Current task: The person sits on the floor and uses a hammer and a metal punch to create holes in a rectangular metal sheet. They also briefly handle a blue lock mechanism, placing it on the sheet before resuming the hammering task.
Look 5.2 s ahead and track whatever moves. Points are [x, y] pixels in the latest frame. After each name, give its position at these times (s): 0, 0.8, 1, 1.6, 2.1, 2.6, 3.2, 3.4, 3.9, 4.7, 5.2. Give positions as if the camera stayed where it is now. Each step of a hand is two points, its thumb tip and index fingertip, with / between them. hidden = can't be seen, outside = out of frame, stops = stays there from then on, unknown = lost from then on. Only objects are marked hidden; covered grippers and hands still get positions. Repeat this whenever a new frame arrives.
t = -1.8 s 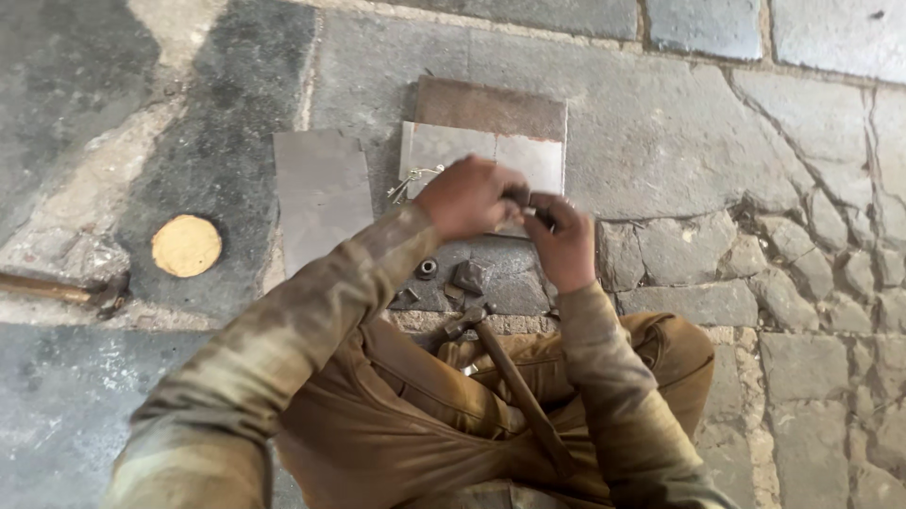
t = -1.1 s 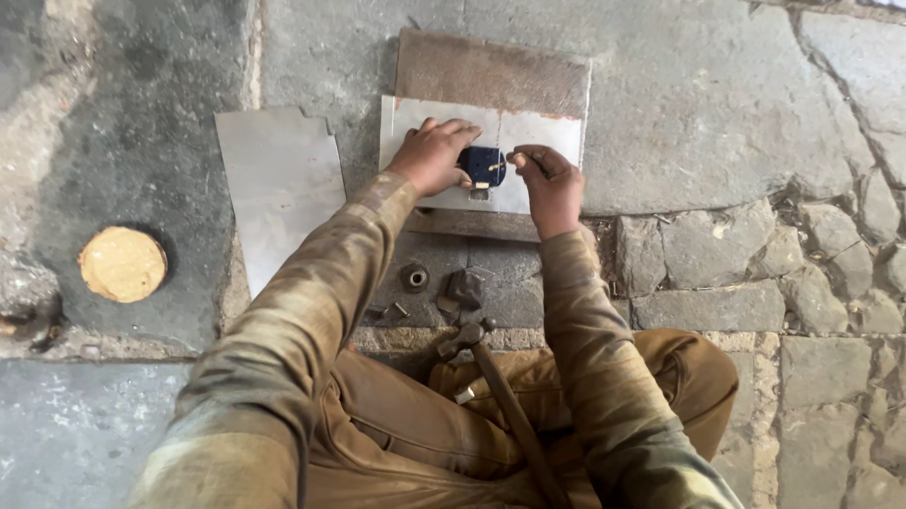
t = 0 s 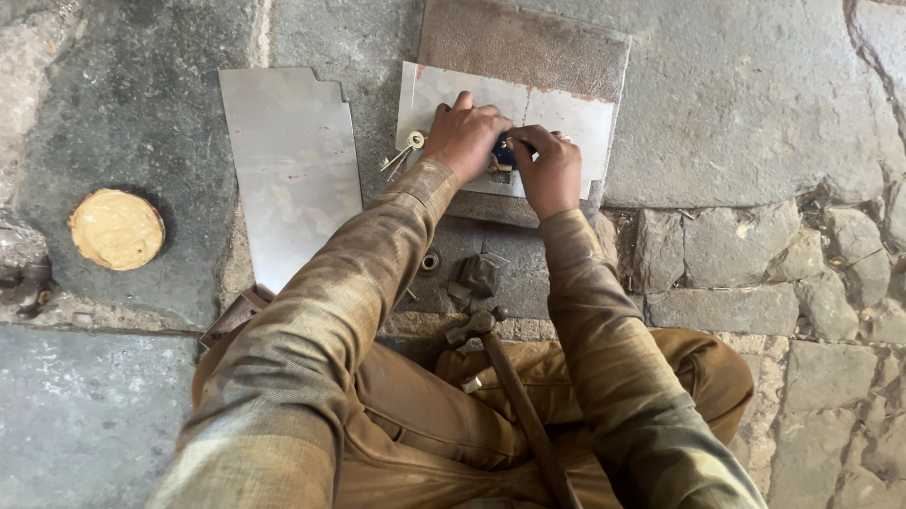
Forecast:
notched metal sheet with rectangular cutout: [524, 116] [524, 116] [524, 116] [524, 116] [524, 116] [524, 116] [524, 116] [524, 116] [479, 142] [702, 140] [533, 168]
small metal punch: hidden hidden hidden [570, 328] [570, 328] [570, 328] [570, 328] [570, 328] [570, 328] [533, 223] [505, 144]
blue lock mechanism: [504, 151] [505, 146] [508, 148] [507, 149] [219, 203] [150, 407] [135, 440] stops
bunch of silver keys: [405, 151] [405, 151] [405, 151] [405, 151] [297, 197] [41, 478] [65, 485] stops
thin marking pin: [510, 141] hidden hidden [581, 209] [568, 279] hidden hidden hidden hidden hidden hidden
left hand: [483, 143]/[509, 129] [489, 144]/[507, 132] [489, 141]/[508, 133] [491, 166]/[506, 125] [197, 259]/[200, 175] [159, 399]/[117, 373] [32, 277]/[44, 274] [35, 259]/[25, 248] [214, 231]/[214, 216] [537, 324]/[544, 319] [510, 151]/[508, 142]
right hand: [511, 140]/[513, 132] [507, 153]/[507, 152] [509, 155]/[507, 154] [591, 219]/[587, 211] [574, 272]/[579, 247] [377, 317]/[359, 299] [354, 222]/[315, 173] [556, 165]/[566, 100] [541, 197]/[560, 106] [690, 209]/[682, 199] [546, 234]/[545, 231]

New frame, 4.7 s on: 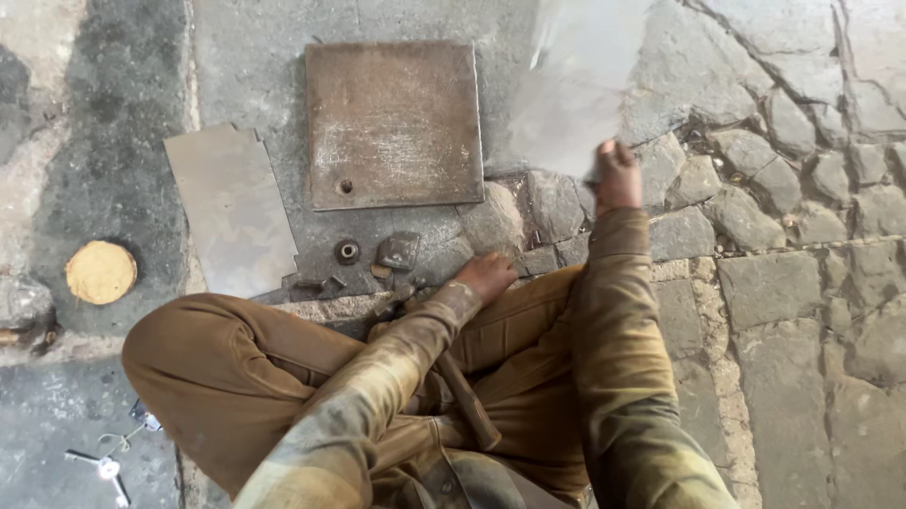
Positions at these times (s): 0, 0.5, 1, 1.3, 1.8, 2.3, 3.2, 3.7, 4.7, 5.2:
notched metal sheet with rectangular cutout: [578, 78] [455, 145] [448, 154] stops
ball-peen hammer: [460, 385] [460, 385] [460, 385] [451, 351] [512, 285] [513, 280] [504, 275] [508, 131] [505, 180] [573, 106]
small metal punch: [446, 186] [405, 126] [437, 128] [438, 133] [439, 135] [440, 138] [442, 140] [446, 139] stops
left hand: [497, 284]/[504, 278] [412, 131]/[412, 124] [442, 131]/[437, 133] [445, 136]/[442, 138] [445, 139]/[444, 138] [446, 144]/[444, 142] stops
right hand: [603, 144]/[600, 138] [491, 202]/[495, 201] [478, 338]/[484, 326] [449, 372]/[453, 344] [507, 336]/[511, 320] [505, 317]/[510, 303] [498, 310]/[504, 297] [515, 188]/[539, 141] [502, 234]/[531, 187] [546, 187]/[590, 117]

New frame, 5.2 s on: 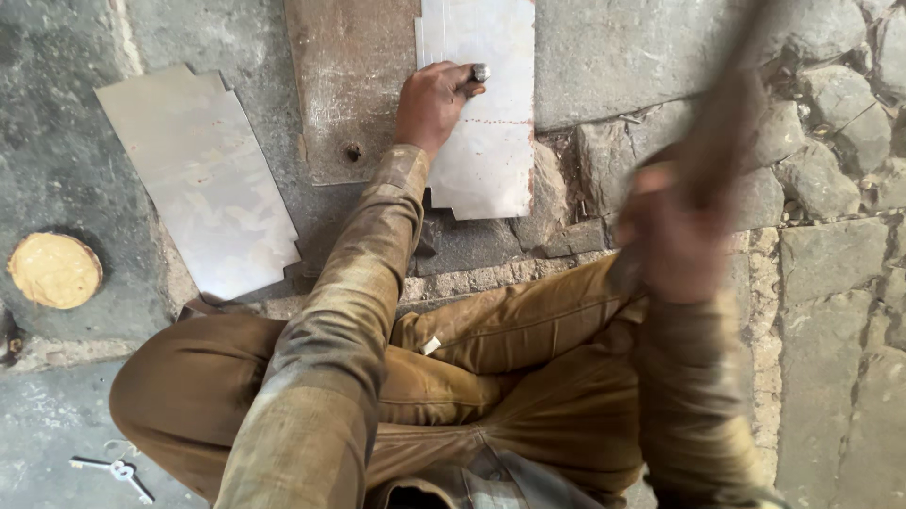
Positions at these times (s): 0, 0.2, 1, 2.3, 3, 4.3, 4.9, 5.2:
notched metal sheet with rectangular cutout: [481, 110] [481, 110] [481, 110] [481, 110] [481, 110] [481, 110] [473, 147] [456, 117]
ball-peen hammer: [722, 106] [737, 175] [581, 133] [818, 225] [738, 104] [561, 146] [581, 234] [583, 238]
small metal punch: [477, 76] [481, 74] [478, 72] [481, 77] [481, 71] [471, 58] [458, 173] [461, 146]
left hand: [479, 87]/[475, 78] [482, 89]/[477, 80] [484, 85]/[477, 75] [482, 89]/[480, 78] [484, 82]/[479, 73] [473, 71]/[469, 62] [441, 177]/[429, 167] [446, 156]/[433, 151]
right hand: [629, 189]/[715, 101] [641, 177]/[755, 112] [565, 205]/[607, 135] [731, 218]/[818, 181] [624, 168]/[747, 112] [551, 216]/[583, 154] [560, 279]/[598, 219] [564, 284]/[601, 224]

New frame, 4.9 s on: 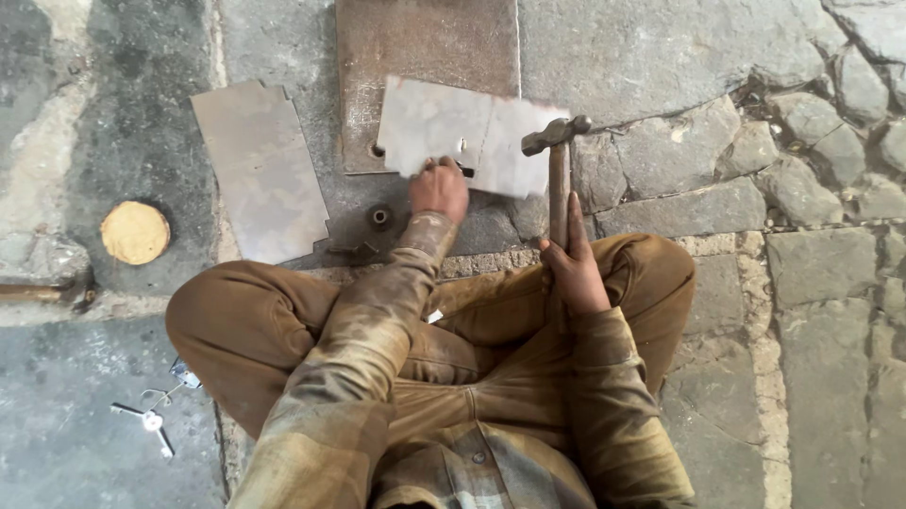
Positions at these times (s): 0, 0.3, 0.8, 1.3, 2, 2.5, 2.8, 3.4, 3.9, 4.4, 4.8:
notched metal sheet with rectangular cutout: [470, 136] [458, 115] [455, 86] stops
ball-peen hammer: [559, 205] [561, 209] [554, 194] [546, 188] [542, 192] [552, 73] [496, 96] [538, 144] [530, 142] [619, 50] [543, 148]
small metal punch: [463, 171] [466, 148] [439, 79] [447, 81] [447, 83] [451, 82] [455, 79] [456, 74] [457, 77] [461, 75] [454, 80]
left hand: [449, 173]/[439, 166] [453, 155]/[443, 152] [445, 82]/[444, 78] [451, 84]/[448, 87] [451, 85]/[448, 85] [456, 87]/[455, 76] [457, 83]/[459, 76] [457, 76]/[453, 80] [460, 80]/[455, 79] stops
right hand: [542, 243]/[574, 193] [546, 248]/[577, 198] [539, 232]/[569, 183] [534, 224]/[562, 175] [532, 230]/[557, 179] [545, 151]/[585, 69] [524, 144]/[519, 83] [527, 190]/[557, 135] [522, 193]/[547, 134] [534, 148]/[551, 86] [532, 199]/[558, 141]

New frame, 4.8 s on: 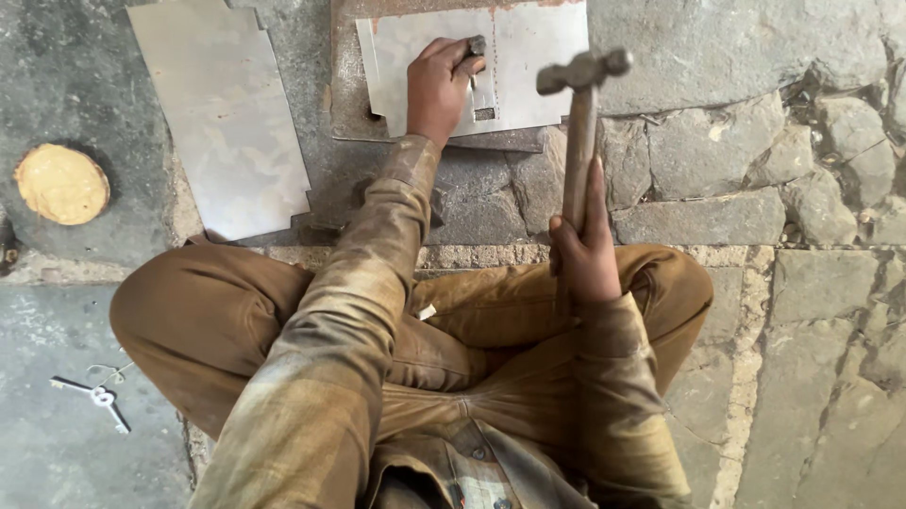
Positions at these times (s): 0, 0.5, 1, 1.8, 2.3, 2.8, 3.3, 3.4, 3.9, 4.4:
ball-peen hammer: [578, 163] [565, 165] [560, 165] [672, 108] [573, 155] [562, 163] [556, 159] [555, 155] [536, 120] [619, 151]
small metal punch: [476, 52] [463, 67] [465, 68] [468, 71] [461, 58] [470, 63] [472, 61] [475, 62] [482, 68] [481, 60]
left hand: [481, 60]/[479, 51] [469, 74]/[466, 62] [470, 75]/[467, 66] [472, 81]/[468, 75] [465, 66]/[464, 63] [476, 70]/[468, 64] [476, 70]/[470, 65] [479, 71]/[473, 65] [488, 75]/[477, 71] [462, 131]/[428, 42]
right hand: [555, 220]/[596, 156] [547, 222]/[586, 162] [542, 224]/[579, 162] [591, 185]/[652, 102] [554, 216]/[593, 154] [546, 222]/[581, 158] [542, 221]/[576, 153] [545, 216]/[579, 146] [572, 171]/[586, 115] [590, 204]/[641, 142]

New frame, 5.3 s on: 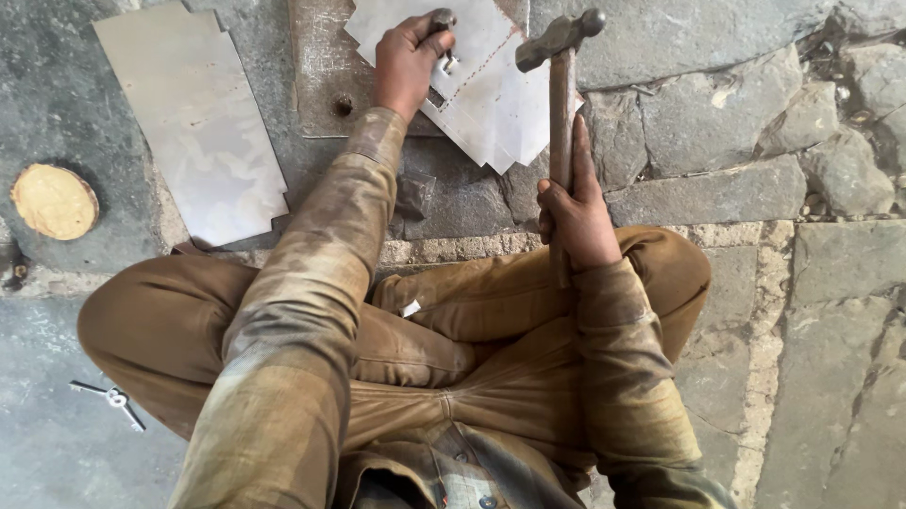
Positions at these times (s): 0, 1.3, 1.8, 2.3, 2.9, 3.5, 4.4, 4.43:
notched metal sheet with rectangular cutout: [470, 68] [470, 68] [470, 68] [470, 68] [470, 68] [470, 68] [467, 50] [467, 49]
ball-peen hammer: [562, 124] [705, 79] [530, 97] [722, 165] [556, 95] [578, 112] [612, 108] [616, 111]
small metal punch: [442, 25] [454, 43] [453, 36] [455, 40] [450, 35] [454, 36] [393, 3] [391, 2]
left hand: [450, 33]/[449, 19] [458, 52]/[456, 34] [457, 45]/[453, 28] [454, 46]/[454, 18] [443, 44]/[445, 18] [452, 49]/[452, 28] unknown
right hand: [543, 188]/[581, 119] [643, 141]/[737, 63] [534, 161]/[553, 89] [678, 112]/[764, 60] [545, 162]/[583, 81] [537, 155]/[547, 87] [570, 178]/[633, 113] [574, 178]/[637, 114]

